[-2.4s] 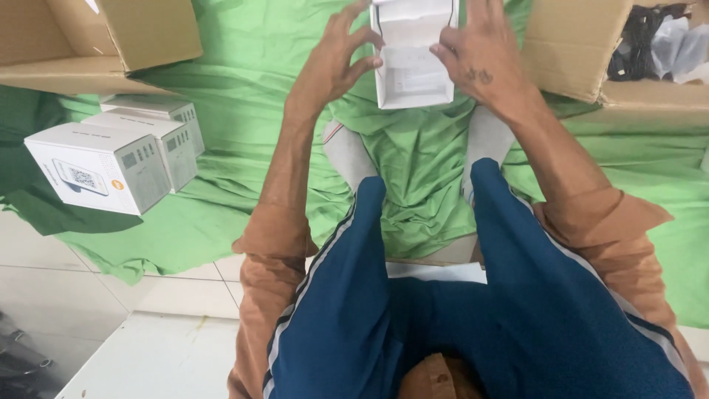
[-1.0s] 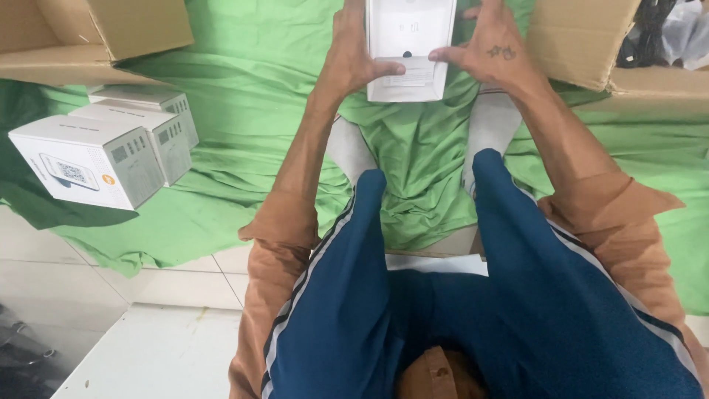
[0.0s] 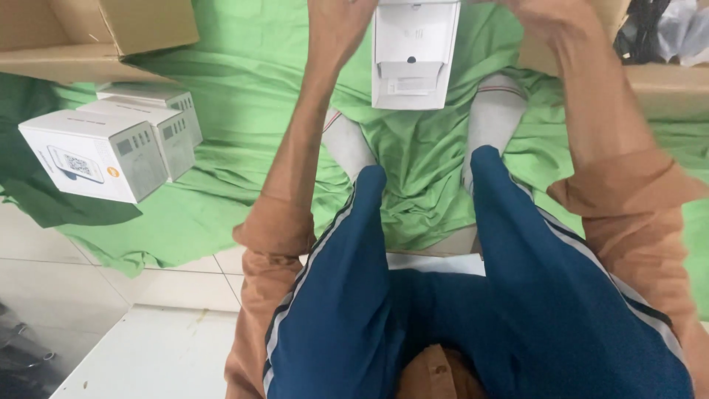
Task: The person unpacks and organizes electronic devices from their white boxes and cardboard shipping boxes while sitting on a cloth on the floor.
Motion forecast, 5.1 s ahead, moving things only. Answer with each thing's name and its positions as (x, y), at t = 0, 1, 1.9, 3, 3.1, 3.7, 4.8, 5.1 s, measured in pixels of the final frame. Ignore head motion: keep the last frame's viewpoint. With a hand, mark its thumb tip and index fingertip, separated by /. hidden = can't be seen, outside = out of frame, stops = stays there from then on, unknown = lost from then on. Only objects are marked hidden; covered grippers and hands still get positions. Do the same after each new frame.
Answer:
white JioVoiceBox product box: (412, 55) (410, 70) (429, 14) (417, 10) (421, 9) (401, 29) outside outside
right hand: (449, 36)/outside (456, 79)/(452, 34) (485, 28)/outside unknown

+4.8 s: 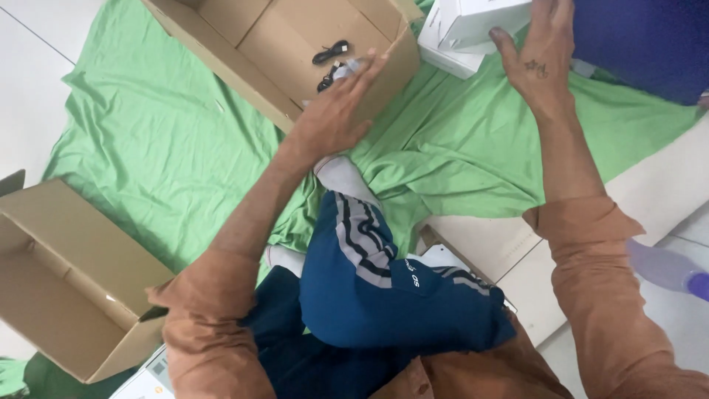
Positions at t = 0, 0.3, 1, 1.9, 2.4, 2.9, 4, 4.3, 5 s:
white JioVoiceBox product box: (483, 20) outside stops
white JioVoiceBox product box: (147, 381) (147, 381) (147, 381) (174, 360) (243, 211) (257, 217) (245, 224) (232, 223) (240, 227)
white JioVoiceBox product box: (179, 343) (179, 343) (179, 343) (185, 372) (216, 304) stops
left hand: (368, 133)/(380, 60) (281, 202)/(280, 150) (231, 322)/(217, 314) (191, 370)/(185, 379) (283, 224)/(290, 218) (285, 237)/(294, 231) (265, 254)/(268, 240) (264, 235)/(256, 226) (267, 233)/(219, 230)
right hand: (496, 45)/outside (486, 42)/outside (255, 203)/(219, 171) (185, 347)/(186, 310) (249, 208)/(223, 181) (255, 206)/(248, 193) (279, 243)/(233, 214) (267, 232)/(216, 223) (227, 219)/(227, 212)

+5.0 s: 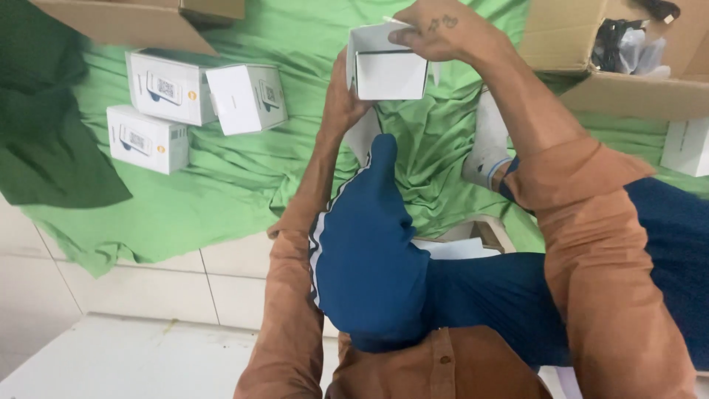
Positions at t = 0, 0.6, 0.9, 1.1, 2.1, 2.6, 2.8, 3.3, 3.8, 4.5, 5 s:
white JioVoiceBox product box: (391, 69) (390, 38) (393, 41) (392, 54) (380, 41) (389, 46) (390, 44) (368, 47) (376, 50) (363, 54) (363, 54)
white cardboard insert: hidden hidden (413, 33) (413, 33) outside outside outside (463, 42) (455, 3) (445, 8) (445, 8)
plastic-wrapped power adapter: hidden hidden hidden hidden hidden (405, 46) (409, 37) (390, 36) (393, 44) (334, 85) (466, 17)
coiled black USB cable: hidden hidden hidden hidden hidden (433, 15) (433, 15) (433, 15) (433, 15) (376, 46) (485, 18)
left hand: (383, 99)/(354, 45) (375, 87)/(363, 78) (389, 77)/(377, 62) (396, 79)/(393, 50) (400, 63)/(399, 23) (405, 66)/(398, 34) (411, 58)/(402, 30) (397, 46)/(395, 21) (394, 67)/(388, 30) (347, 96)/(328, 64) (457, 44)/outside
right hand: (392, 47)/(391, 39) (384, 61)/(384, 55) outside (441, 5)/(445, 7) outside outside (504, 7)/outside (486, 55)/(483, 46) (470, 39)/outside (377, 58)/(379, 54) (474, 45)/(469, 8)

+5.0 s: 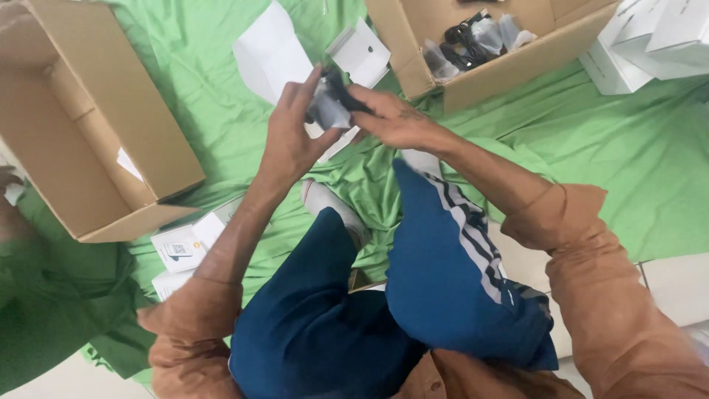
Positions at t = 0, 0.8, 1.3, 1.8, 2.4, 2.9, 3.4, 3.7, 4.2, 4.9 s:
white JioVoiceBox product box: (321, 124) (321, 124) (320, 126) (316, 113) (307, 112) stops
white cardboard insert: (360, 53) (360, 53) (360, 53) (370, 40) (340, 95) (404, 87) (490, 87) (365, 89) (322, 118) (324, 108)
plastic-wrapped power adapter: (326, 109) (484, 21) hidden hidden hidden hidden hidden hidden hidden hidden
coiled black USB cable: (347, 95) (487, 8) hidden hidden hidden hidden hidden hidden hidden hidden
left hand: (335, 128)/(313, 64) (470, 66)/(465, 39) (301, 149)/(292, 135) (298, 130)/(298, 121) (304, 119)/(304, 101) (382, 74)/(366, 71) (486, 74)/(480, 41) (346, 73)/(339, 55) (307, 96)/(298, 77) (294, 131)/(274, 112)
right hand: (353, 118)/(334, 90) (489, 36)/(503, 16) (350, 115)/(340, 97) (363, 80)/(354, 65) (358, 128)/(352, 120) (407, 137)/(436, 57) (476, 130)/(501, 72) (376, 138)/(372, 82) (341, 125)/(333, 112) (345, 122)/(337, 113)

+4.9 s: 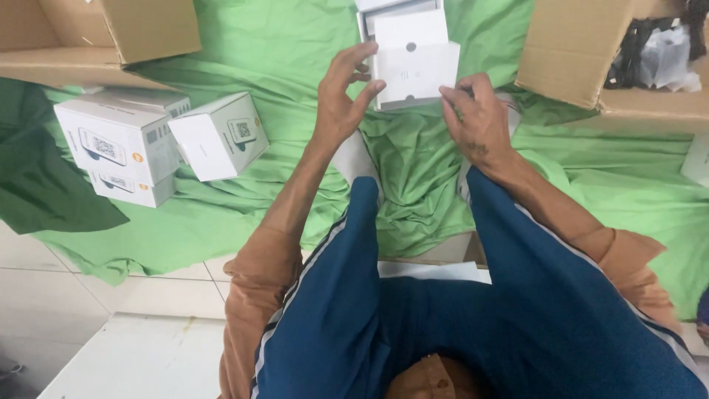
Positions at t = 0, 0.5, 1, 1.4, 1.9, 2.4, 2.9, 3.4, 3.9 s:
white JioVoiceBox product box: (403, 47) (403, 47) (403, 47) (403, 47) (403, 47) (409, 77) (411, 65) (404, 68) (398, 76)
white cardboard insert: (414, 67) (410, 83) (432, 107) (406, 95) (415, 81) (408, 77) (410, 73) (408, 85) (394, 78)
left hand: (382, 87)/(374, 51) (381, 92)/(371, 62) (407, 107)/(405, 86) (376, 113)/(378, 109) (386, 98)/(362, 49) (392, 85)/(375, 52) (377, 93)/(381, 68) (381, 99)/(378, 61) (375, 92)/(364, 56)
right hand: (444, 107)/(444, 93) (454, 106)/(451, 95) (427, 81)/(422, 75) (436, 117)/(438, 71) (452, 88)/(452, 62) (434, 104)/(428, 58) (440, 82)/(427, 36) (432, 105)/(422, 49) (414, 103)/(410, 42)

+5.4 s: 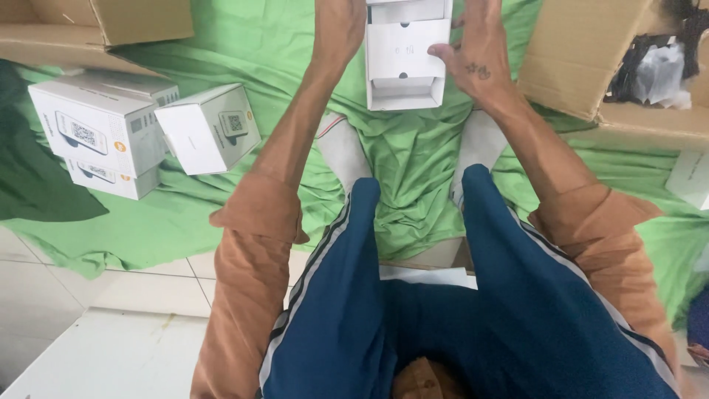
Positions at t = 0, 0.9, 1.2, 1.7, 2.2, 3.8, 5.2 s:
white JioVoiceBox product box: (407, 55) (411, 73) (431, 64) (424, 68) (406, 78) (406, 65) outside
right hand: (436, 43)/outside (448, 99)/(455, 33) (481, 72)/(488, 26) (449, 89)/(473, 37) (433, 102)/(449, 57) (433, 111)/(446, 37) outside

